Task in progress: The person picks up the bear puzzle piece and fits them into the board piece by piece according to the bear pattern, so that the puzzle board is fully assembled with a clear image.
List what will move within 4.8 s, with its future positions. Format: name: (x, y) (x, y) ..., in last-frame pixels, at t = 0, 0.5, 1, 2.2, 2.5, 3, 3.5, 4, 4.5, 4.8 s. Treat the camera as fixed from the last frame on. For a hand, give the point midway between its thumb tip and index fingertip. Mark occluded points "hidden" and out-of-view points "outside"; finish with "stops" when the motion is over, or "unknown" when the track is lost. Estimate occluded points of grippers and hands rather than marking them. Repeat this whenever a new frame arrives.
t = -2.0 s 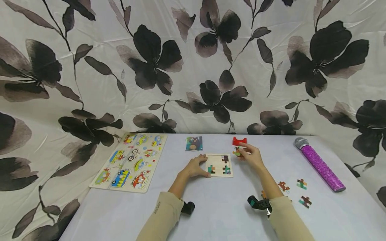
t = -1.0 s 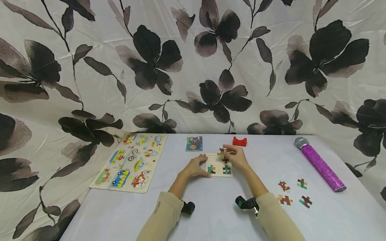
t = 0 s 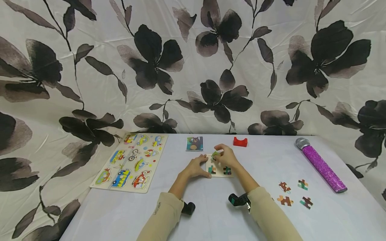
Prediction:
reddish brown bear face puzzle piece: (285, 187) (285, 187) (285, 187) (285, 187) (285, 187) (284, 186) (285, 184) (277, 171) (261, 161) (250, 156)
right hand: (209, 151) (203, 158) (203, 159) (225, 154) (258, 163) (274, 181) (274, 183) (265, 167) (252, 159) (245, 156)

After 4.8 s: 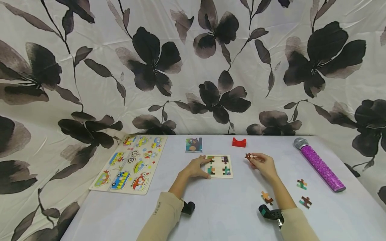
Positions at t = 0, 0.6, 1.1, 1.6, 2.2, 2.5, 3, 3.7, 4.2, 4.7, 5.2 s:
reddish brown bear face puzzle piece: (249, 157) (240, 148) (233, 146) (228, 146) (228, 147) (225, 150) (221, 156) (218, 158) stops
right hand: (244, 156) (236, 151) (228, 148) (224, 149) (224, 146) (220, 147) (212, 155) (207, 160) stops

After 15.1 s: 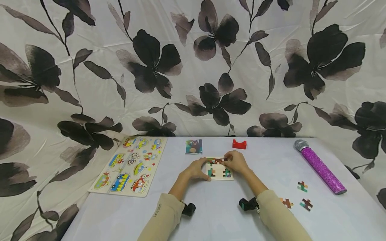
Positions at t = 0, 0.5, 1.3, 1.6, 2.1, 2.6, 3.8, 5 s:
teal, dark green and orange puzzle piece: (302, 186) (302, 186) (302, 186) (302, 185) (301, 185) (289, 170) (244, 150) (238, 151)
right hand: (217, 159) (219, 161) (263, 168) (292, 181) (295, 184) (283, 167) (238, 149) (232, 148)

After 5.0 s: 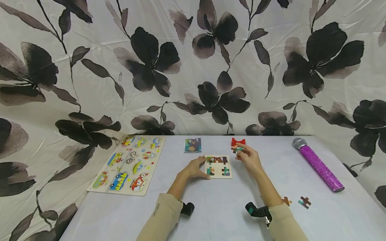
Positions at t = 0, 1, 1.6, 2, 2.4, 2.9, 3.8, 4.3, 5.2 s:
teal, dark green and orange puzzle piece: (237, 149) (220, 150) (214, 155) (210, 162) (210, 165) stops
right hand: (231, 147) (216, 149) (211, 152) (207, 160) (206, 161) (204, 165) stops

